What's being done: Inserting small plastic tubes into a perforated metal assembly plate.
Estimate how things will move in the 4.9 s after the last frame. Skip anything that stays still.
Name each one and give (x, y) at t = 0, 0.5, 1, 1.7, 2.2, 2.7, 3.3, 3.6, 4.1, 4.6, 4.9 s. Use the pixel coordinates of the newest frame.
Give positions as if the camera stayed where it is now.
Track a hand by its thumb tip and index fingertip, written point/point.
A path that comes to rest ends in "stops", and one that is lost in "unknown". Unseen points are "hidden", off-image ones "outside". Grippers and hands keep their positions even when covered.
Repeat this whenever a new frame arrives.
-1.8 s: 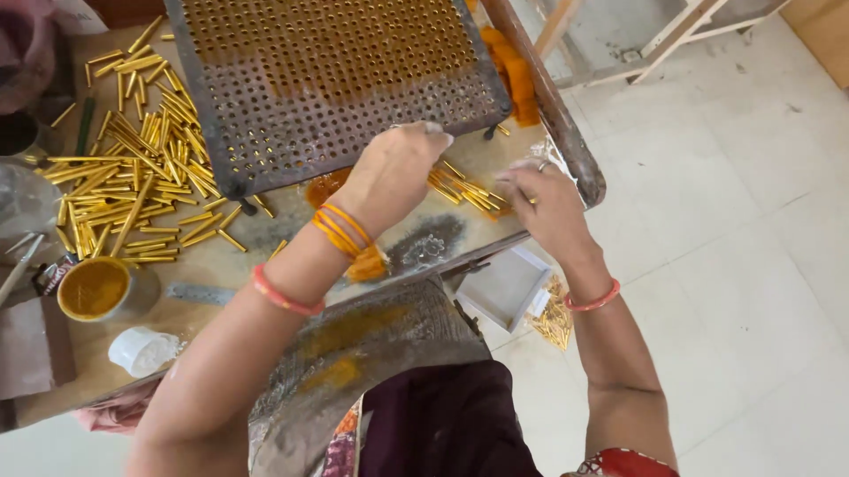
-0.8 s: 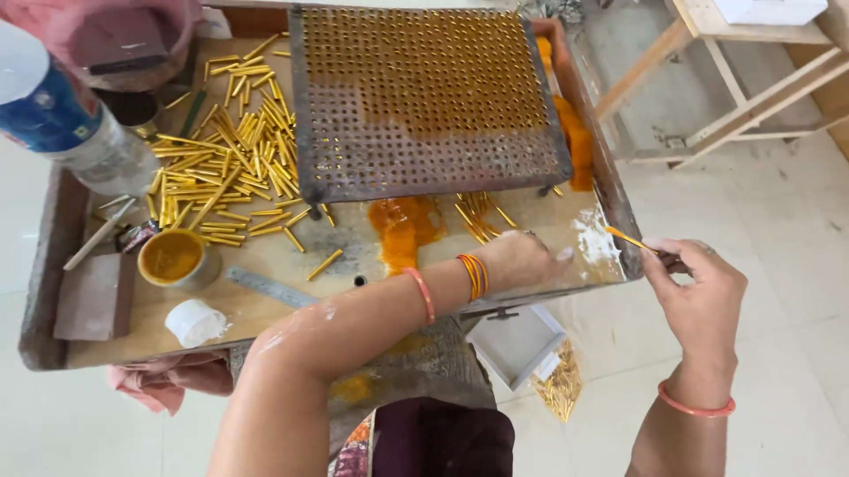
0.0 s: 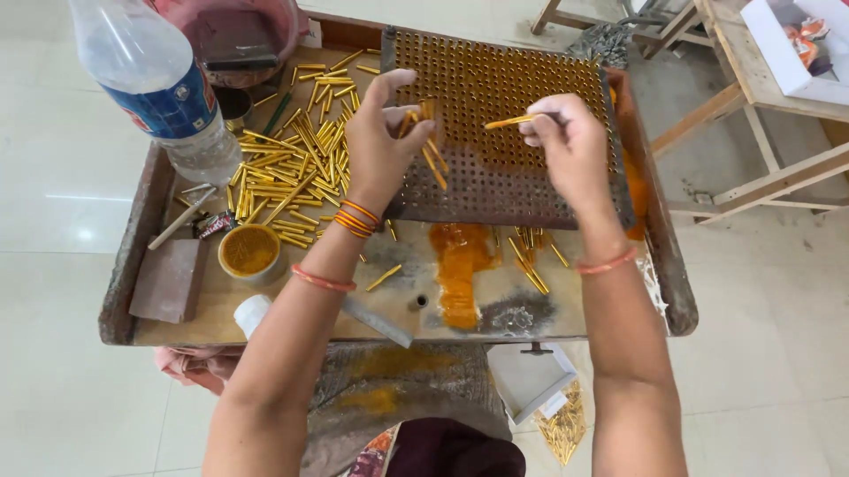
bunch of gold tubes: (431, 148) (412, 129) (412, 140) (415, 140) (411, 142) (416, 142) (416, 140) (417, 157) (412, 142) (407, 142) (401, 122)
gold tube: (511, 122) (444, 99) hidden hidden hidden hidden hidden hidden hidden hidden hidden
left hand: (439, 128)/(421, 79) (405, 114)/(382, 91) (410, 118)/(384, 88) (411, 118)/(386, 89) (407, 119)/(385, 91) (411, 116)/(387, 88) (414, 118)/(389, 88) (422, 127)/(398, 78) (403, 113)/(376, 81) stops
right hand: (536, 115)/(533, 111) (457, 92)/(457, 81) (413, 98)/(409, 81) (458, 103)/(460, 97) (413, 132)/(424, 101) (466, 118)/(464, 102) (439, 110)/(453, 104) (433, 118)/(427, 103) (469, 116)/(470, 111) (418, 128)/(436, 115) (425, 145)/(427, 96)

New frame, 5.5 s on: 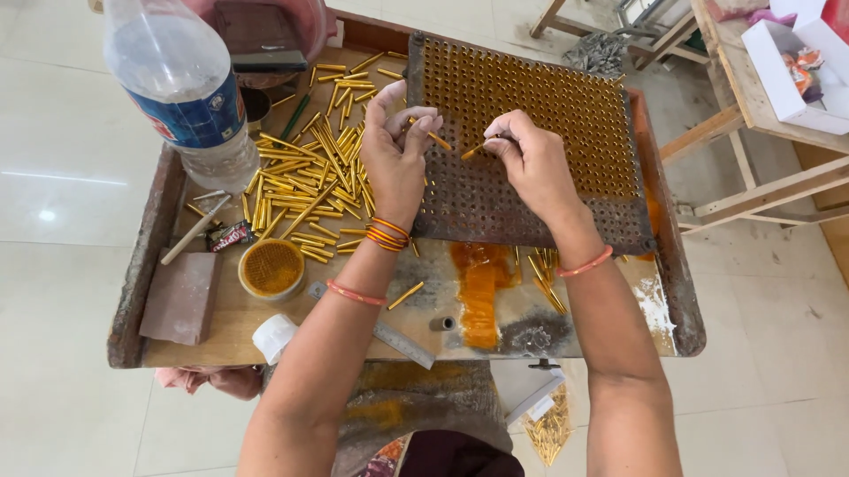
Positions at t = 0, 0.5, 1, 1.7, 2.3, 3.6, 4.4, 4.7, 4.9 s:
bunch of gold tubes: (544, 278) (544, 278) (544, 278) (544, 278) (544, 278) (544, 278) (559, 263) (532, 251) (555, 251)
left hand: (425, 119)/(402, 87) (439, 124)/(418, 86) (440, 130)/(422, 86) (408, 112)/(378, 76) (399, 107)/(363, 74) (419, 130)/(409, 97) (561, 282)/(585, 265) (524, 313)/(543, 295) (533, 298)/(553, 270)
right hand: (487, 141)/(494, 131) (445, 148)/(460, 101) (450, 141)/(441, 82) (484, 100)/(487, 93) (416, 169)/(424, 145) (451, 96)/(476, 93) (548, 270)/(563, 234) (526, 251)/(533, 233) (553, 271)/(548, 246)

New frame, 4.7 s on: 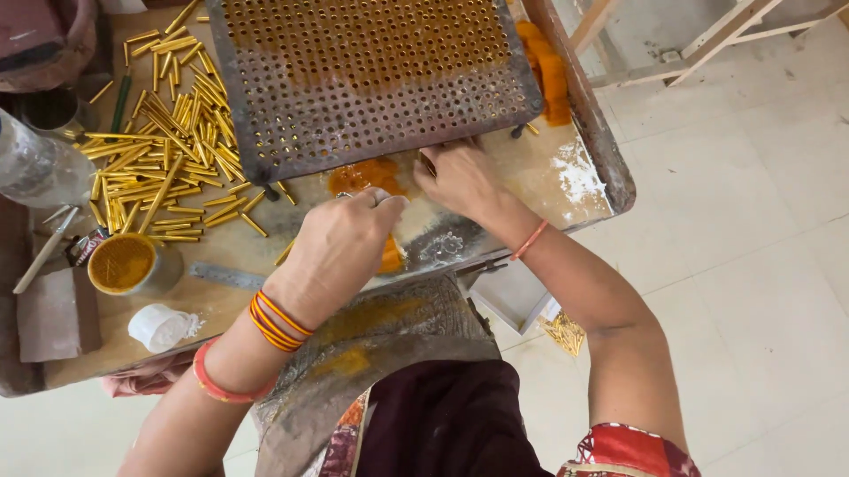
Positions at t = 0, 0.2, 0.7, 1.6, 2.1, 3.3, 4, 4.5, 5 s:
bunch of gold tubes: (428, 164) (443, 155) (482, 179) (486, 174) (443, 123) (196, 58) (170, 53) (194, 61) (189, 58)
gold tube: hidden hidden hidden (537, 186) (485, 111) (245, 39) hidden hidden hidden
left hand: (380, 228)/(395, 203) (403, 211)/(415, 175) (449, 176)/(467, 144) (471, 180)/(474, 163) (414, 128)/(404, 123) (209, 78)/(203, 89) (184, 68)/(202, 73) (190, 67)/(206, 84) (199, 69)/(200, 83)
right hand: (416, 166)/(423, 145) (445, 177)/(431, 152) (462, 231)/(506, 175) (546, 202)/(548, 188) (495, 130)/(499, 115) (253, 23)/(248, 11) (242, 52)/(206, 12) (259, 35)/(251, 21) (191, 72)/(164, 41)

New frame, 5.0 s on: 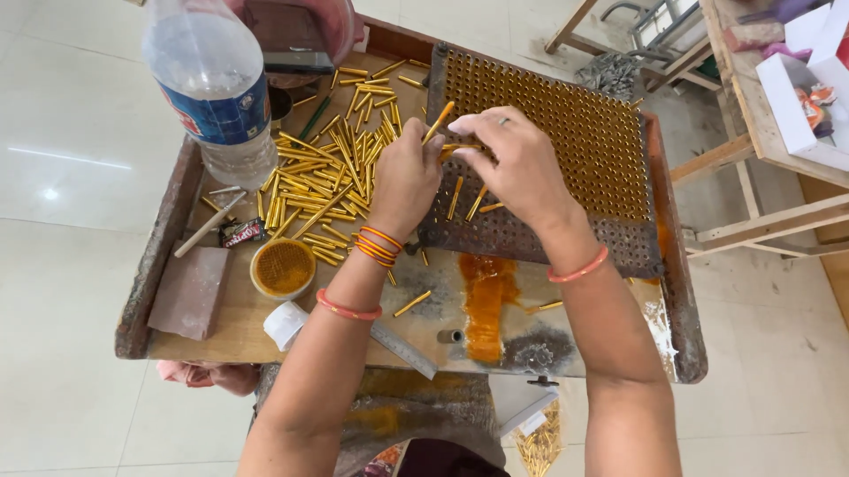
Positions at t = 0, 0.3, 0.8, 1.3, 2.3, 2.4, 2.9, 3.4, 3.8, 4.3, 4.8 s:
bunch of gold tubes: (438, 127) (424, 123) (413, 121) (387, 107) (323, 74) (320, 74) (314, 65) (285, 60) (367, 68) (381, 79) (367, 80)
gold tube: (460, 147) (478, 134) (467, 120) hidden hidden hidden hidden hidden hidden hidden hidden
gold tube: hidden hidden hidden (441, 117) (458, 117) (458, 116) hidden hidden hidden hidden hidden
left hand: (438, 137)/(427, 145) (423, 127)/(415, 140) (406, 120)/(406, 126) (420, 115)/(407, 129) (330, 90)/(308, 71) (328, 94)/(302, 72) (322, 86)/(281, 66) (303, 85)/(258, 72) (371, 84)/(337, 62) (387, 94)/(356, 72) (383, 97)/(351, 67)
right hand: (457, 150)/(459, 124) (479, 148)/(466, 103) (476, 108)/(482, 107) (450, 110)/(462, 90) (476, 106)/(478, 99) (474, 104)/(477, 97) (392, 123)/(402, 118) (401, 149)/(395, 119) (484, 108)/(483, 99) (464, 116)/(479, 108) (464, 114)/(462, 99)

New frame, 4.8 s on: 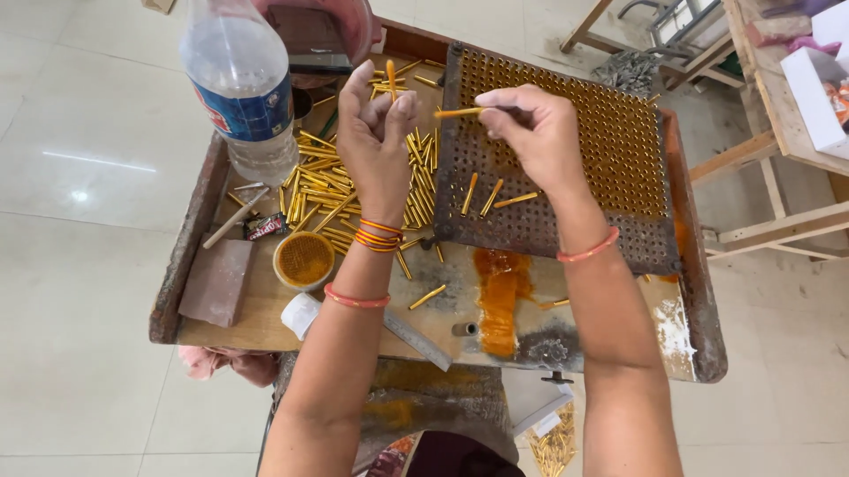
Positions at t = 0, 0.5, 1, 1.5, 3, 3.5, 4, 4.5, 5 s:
bunch of gold tubes: (391, 81) (414, 103) hidden hidden hidden hidden hidden hidden hidden
gold tube: (459, 113) (493, 128) hidden hidden hidden hidden hidden hidden hidden
gold tube: hidden hidden (472, 119) (495, 130) hidden hidden hidden hidden hidden
gold tube: (470, 193) (470, 193) (470, 193) (470, 193) (497, 135) hidden hidden hidden hidden
gold tube: (491, 197) (491, 197) (491, 197) (491, 197) (491, 197) (491, 197) (499, 195) (507, 193) (515, 190)
gold tube: (515, 200) (515, 200) (515, 200) (515, 200) (515, 200) (515, 200) (515, 200) (495, 184) (474, 167)
gold tube: hidden hidden hidden hidden hidden (467, 138) (489, 137) (475, 142) hidden
left hand: (407, 97)/(376, 68) (432, 106)/(425, 106) (441, 129)/(427, 110) (384, 144)/(383, 130) (374, 152)/(370, 136) (456, 144)/(447, 95) (494, 167)/(488, 169) (505, 215)/(503, 206) (502, 209)/(499, 190)
right hand: (483, 115)/(482, 101) (504, 121)/(510, 113) (490, 122)/(489, 106) (503, 128)/(511, 118) (510, 128)/(513, 118) (479, 142)/(499, 135) (507, 125)/(509, 120) (486, 133)/(493, 123) (525, 201)/(522, 186)

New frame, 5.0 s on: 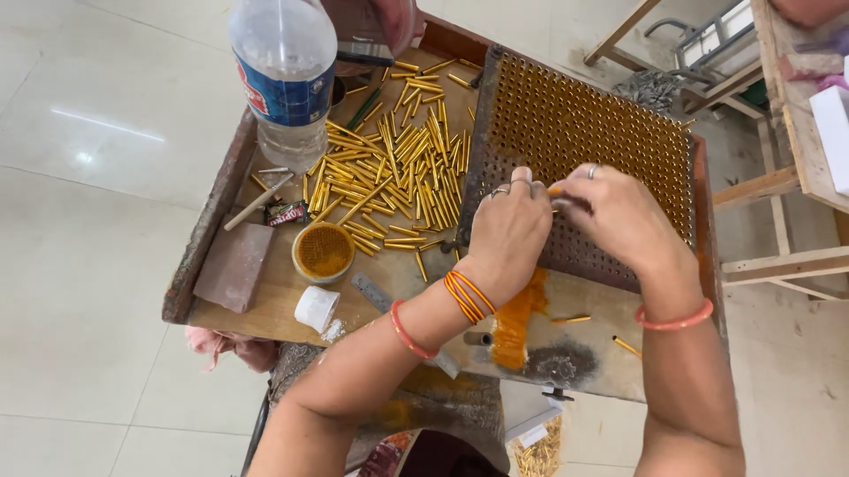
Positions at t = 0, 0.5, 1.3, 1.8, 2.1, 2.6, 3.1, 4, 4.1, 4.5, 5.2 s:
gold tube: (554, 193) (533, 175) hidden hidden hidden hidden hidden hidden hidden hidden hidden
gold tube: (517, 168) (497, 145) (494, 128) (558, 166) (548, 192) (545, 177) (543, 160) hidden hidden hidden hidden
gold tube: (570, 319) (570, 319) (570, 319) (570, 319) (570, 319) (570, 319) (570, 319) (570, 319) (590, 328) (583, 324) (514, 151)
gold tube: hidden hidden hidden hidden hidden hidden hidden (610, 326) (611, 324) (579, 263) (510, 132)
left hand: (534, 212)/(533, 192) (509, 144)/(500, 139) (484, 133)/(473, 99) (503, 168)/(532, 153) (500, 193)/(532, 160) (486, 180)/(496, 169) (457, 163)/(454, 161) (584, 349)/(587, 341) (592, 355)/(599, 339) (605, 355)/(622, 342) (505, 146)/(515, 120)
right hand: (559, 205)/(557, 190) (554, 178)/(551, 162) (507, 133)/(527, 131) (584, 157)/(584, 147) (572, 176)/(574, 164) (561, 186)/(554, 158) (557, 156)/(562, 145) (664, 345)/(660, 333) (657, 361)/(660, 342) (652, 366)/(656, 359) (569, 166)/(575, 155)

